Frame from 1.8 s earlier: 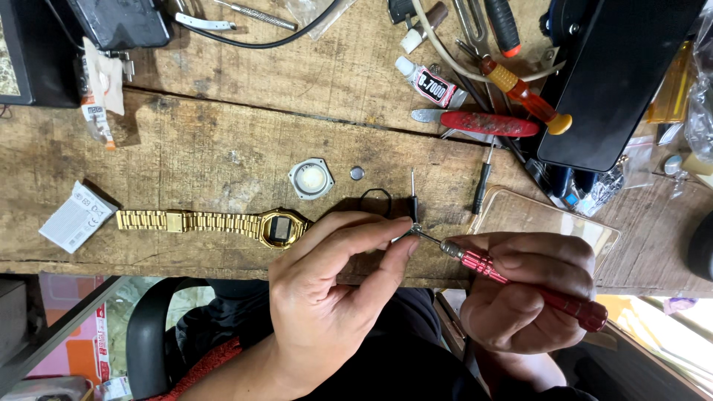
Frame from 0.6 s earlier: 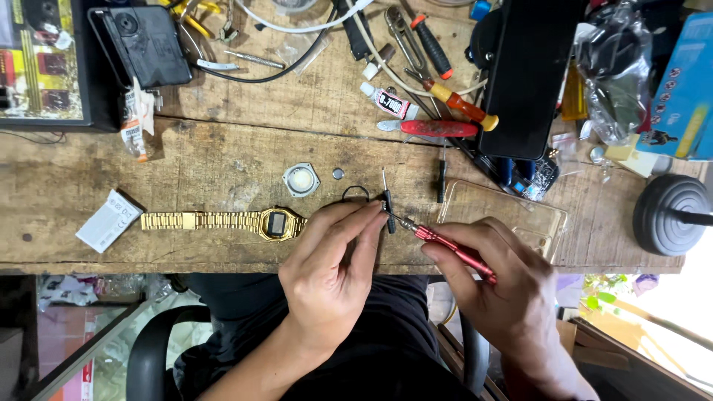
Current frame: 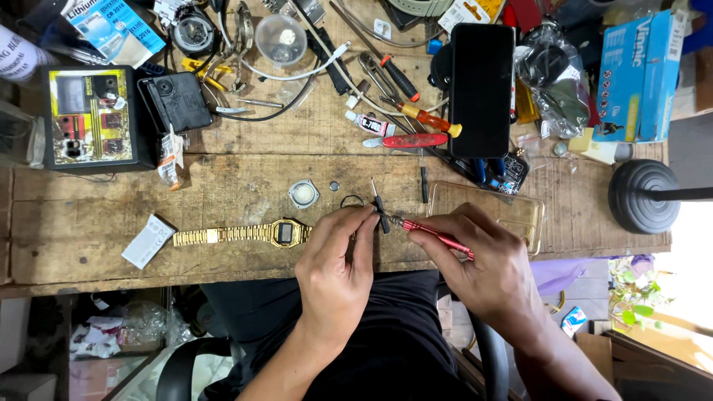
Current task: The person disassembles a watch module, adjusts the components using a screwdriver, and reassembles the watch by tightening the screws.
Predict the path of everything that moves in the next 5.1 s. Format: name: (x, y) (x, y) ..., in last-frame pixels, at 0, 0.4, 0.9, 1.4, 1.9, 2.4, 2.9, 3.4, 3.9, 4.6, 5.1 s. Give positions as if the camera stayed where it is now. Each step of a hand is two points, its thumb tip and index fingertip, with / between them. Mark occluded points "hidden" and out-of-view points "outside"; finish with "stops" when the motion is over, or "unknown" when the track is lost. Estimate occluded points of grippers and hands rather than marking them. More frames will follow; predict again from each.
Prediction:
red metal precision screwdriver: (432, 235) (428, 236) (431, 233) (430, 233) (432, 231) (433, 231) (439, 204) (403, 197) stops
left hand: (371, 221)/(371, 212) (373, 220)/(372, 212) (374, 220)/(373, 210) (377, 219)/(375, 211) (377, 219)/(374, 210) (377, 219)/(375, 210) (361, 217)/(354, 203) (367, 224)/(358, 210) (370, 227)/(361, 206) stops
right hand: (416, 242)/(416, 225) (411, 245)/(418, 212) (412, 236)/(416, 222) (413, 238)/(415, 220) (410, 235)/(415, 218) (410, 236)/(413, 211) (431, 220)/(416, 206) (384, 222)/(390, 212) (383, 220)/(384, 212) (378, 218)/(380, 213) (378, 216)/(375, 211)

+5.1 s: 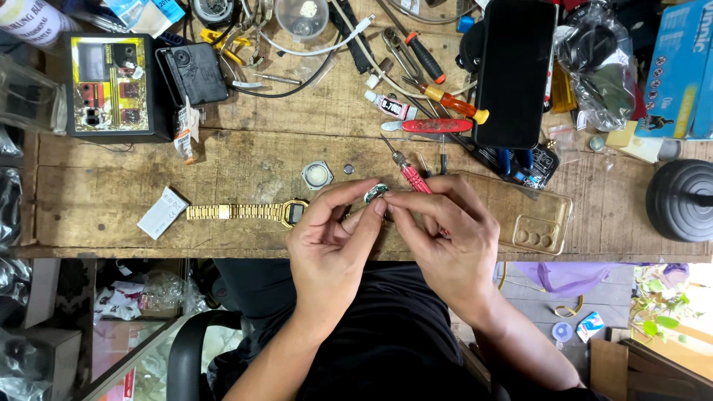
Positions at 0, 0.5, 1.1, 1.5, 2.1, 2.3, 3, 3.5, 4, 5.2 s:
red metal precision screwdriver: (414, 180) (439, 209) (442, 234) (442, 233) (436, 233) (438, 231) (433, 234) (437, 231) (434, 239) (571, 318)
small round digital watch module: (377, 193) (372, 194) (374, 195) (374, 196) (374, 199) (376, 202) (376, 214) (380, 211) (381, 219) (517, 298)
left hand: (381, 209)/(374, 185) (383, 208)/(369, 187) (381, 206)/(372, 189) (381, 205)/(373, 191) (383, 205)/(377, 194) (383, 205)/(381, 196) (383, 212)/(386, 202) (385, 212)/(388, 202) (386, 218)/(388, 209) (520, 307)/(530, 281)
right hand: (395, 201)/(392, 195) (434, 223)/(441, 190) (438, 239)/(441, 222) (440, 238)/(442, 220) (424, 240)/(437, 209) (427, 235)/(433, 217) (422, 236)/(429, 221) (428, 230)/(423, 217) (419, 236)/(426, 217) (553, 287)/(563, 277)

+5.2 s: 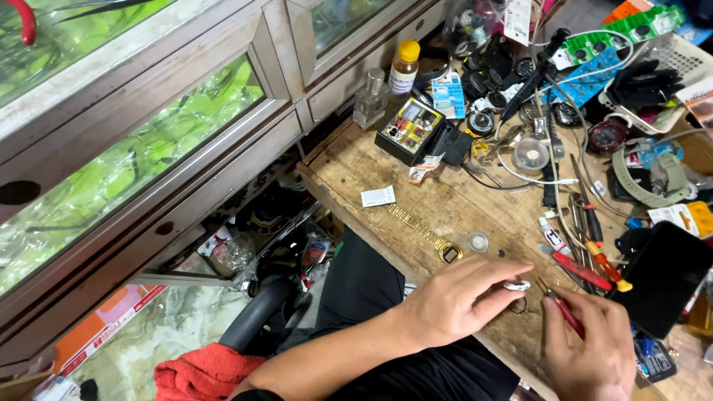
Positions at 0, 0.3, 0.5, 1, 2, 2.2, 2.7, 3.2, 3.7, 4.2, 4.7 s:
red metal precision screwdriver: (564, 310) (518, 258) (440, 214) stops
small round digital watch module: (516, 286) (473, 271) (450, 276) (443, 280) (415, 230) (416, 231) (416, 234) (415, 237) stops
left hand: (519, 295)/(527, 270) (472, 285)/(485, 281) (444, 285)/(467, 290) (434, 293)/(460, 299) (405, 243)/(414, 214) (402, 242)/(417, 216) (404, 240)/(419, 219) (400, 242)/(417, 219) stops
right hand: (551, 295)/(559, 286) (502, 251)/(503, 233) (471, 278)/(456, 246) (449, 295)/(448, 260) (418, 249)/(431, 227) (415, 251)/(428, 218) (413, 253)/(427, 222) (410, 259)/(426, 226) stops

